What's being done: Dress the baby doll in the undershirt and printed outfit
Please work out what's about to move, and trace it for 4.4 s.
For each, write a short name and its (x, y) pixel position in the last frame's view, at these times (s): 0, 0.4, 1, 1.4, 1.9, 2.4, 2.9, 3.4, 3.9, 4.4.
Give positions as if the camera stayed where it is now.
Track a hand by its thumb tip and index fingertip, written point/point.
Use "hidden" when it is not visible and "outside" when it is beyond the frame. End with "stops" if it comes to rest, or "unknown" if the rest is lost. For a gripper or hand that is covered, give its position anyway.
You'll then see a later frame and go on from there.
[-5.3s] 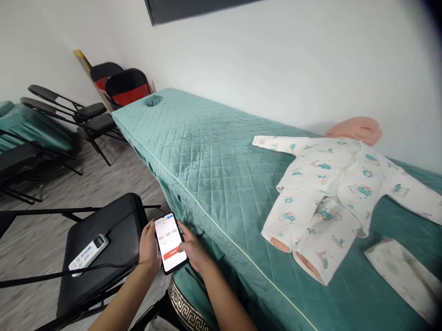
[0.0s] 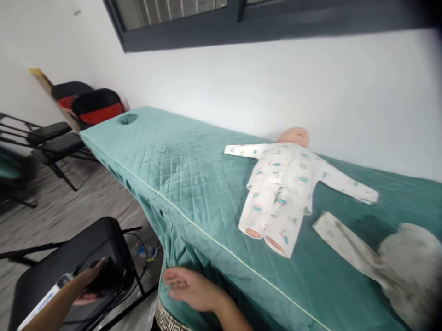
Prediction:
white printed baby shirt: (287, 168) (287, 168) (288, 175) (290, 176) (288, 178) stops

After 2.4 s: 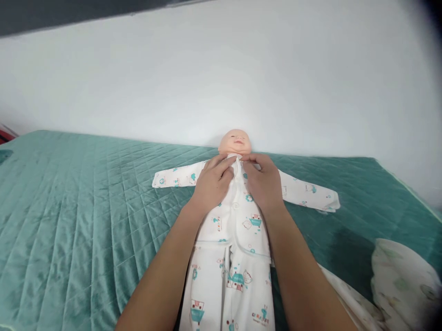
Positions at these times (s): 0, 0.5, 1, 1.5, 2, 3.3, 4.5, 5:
left hand: (230, 167)/(238, 158) (230, 167)/(237, 156) (229, 168)/(238, 157) (229, 168)/(238, 157) (229, 170)/(240, 157) (232, 177)/(239, 167) (238, 182)/(242, 180) (238, 182)/(242, 181)
right hand: (248, 163)/(242, 161) (253, 166)/(239, 163) (255, 166)/(241, 161) (255, 167)/(240, 162) (251, 165)/(242, 157) (250, 169)/(247, 160) (249, 186)/(241, 184) (251, 184)/(245, 185)

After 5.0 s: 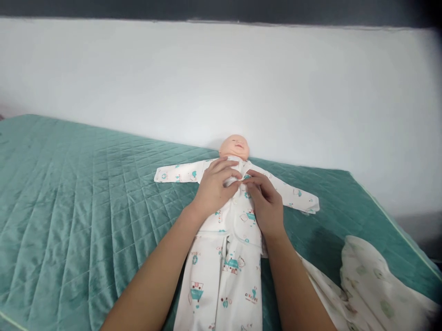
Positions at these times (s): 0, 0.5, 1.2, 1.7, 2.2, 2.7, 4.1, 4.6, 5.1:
left hand: (238, 180)/(242, 180) (230, 193)/(233, 192) (233, 204)/(229, 206) (229, 205)/(228, 206) (228, 201)/(229, 203) (229, 202)/(231, 204) (195, 174)/(194, 169) (196, 177)/(197, 179) (195, 175)/(201, 164)
right hand: (250, 183)/(244, 183) (249, 192)/(248, 187) (238, 200)/(238, 200) (237, 205)/(238, 205) (236, 207)/(236, 208) (237, 206)/(234, 204) (267, 193)/(273, 185) (278, 192)/(275, 190) (272, 189)/(273, 173)

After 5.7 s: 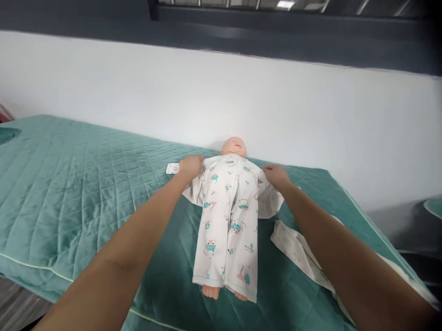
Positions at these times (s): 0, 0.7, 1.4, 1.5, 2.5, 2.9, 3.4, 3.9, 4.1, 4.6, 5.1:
white printed baby shirt: (232, 183) (224, 186) (205, 189) (203, 189) (206, 189) (211, 189) (208, 189) (238, 186) (236, 188) (266, 195) (267, 199)
baby doll: (230, 199) (229, 199) (233, 198) (231, 199) (241, 203) (247, 203) (240, 204) (236, 202) (236, 202) (240, 202) (229, 203)
left hand: (200, 164)/(205, 161) (200, 165)/(202, 160) (197, 166)/(202, 159) (197, 166)/(202, 159) (196, 167)/(198, 161) (195, 168)/(196, 166) (199, 171)/(199, 160) (191, 168)/(191, 161) (188, 169)/(187, 161) (246, 161)/(254, 158) (257, 180)/(263, 175)
right hand: (264, 170)/(260, 171) (208, 165)/(207, 161) (215, 161)/(209, 154) (213, 162)/(211, 156) (215, 166)/(210, 160) (222, 160)/(218, 155) (213, 166)/(211, 160) (271, 185)/(268, 174) (275, 183)/(275, 175) (272, 182)/(272, 176) (277, 182)/(275, 178)

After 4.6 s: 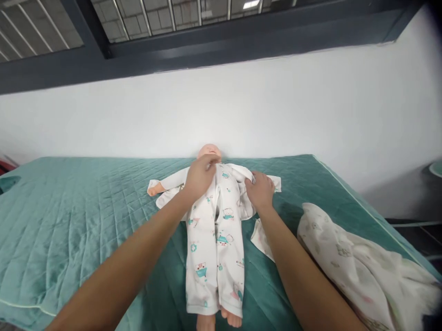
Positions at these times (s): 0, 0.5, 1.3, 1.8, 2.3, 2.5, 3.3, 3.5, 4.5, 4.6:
baby doll: (214, 207) (212, 209) (207, 209) (199, 208) (198, 210) (200, 211) (201, 205) stops
white printed baby pants: (215, 236) (215, 236) (215, 236) (215, 236) (215, 236) (215, 236) (196, 235) (194, 235) (198, 251) (199, 254)
left hand: (212, 166)/(221, 161) (234, 181)/(241, 174) (237, 177)/(240, 170) (222, 167)/(230, 162) (228, 173)/(234, 166) (233, 177)/(237, 170) (187, 178)/(186, 172) (188, 180)/(185, 175) (185, 189)/(183, 189) (183, 192)/(181, 192)
right hand: (250, 179)/(251, 173) (255, 178)/(255, 174) (257, 178)/(257, 175) (260, 178)/(259, 175) (262, 176)/(263, 169) (273, 176)/(271, 168) (213, 175)/(216, 167) (196, 174)/(201, 164) (209, 183)/(214, 193) (215, 189)/(218, 199)

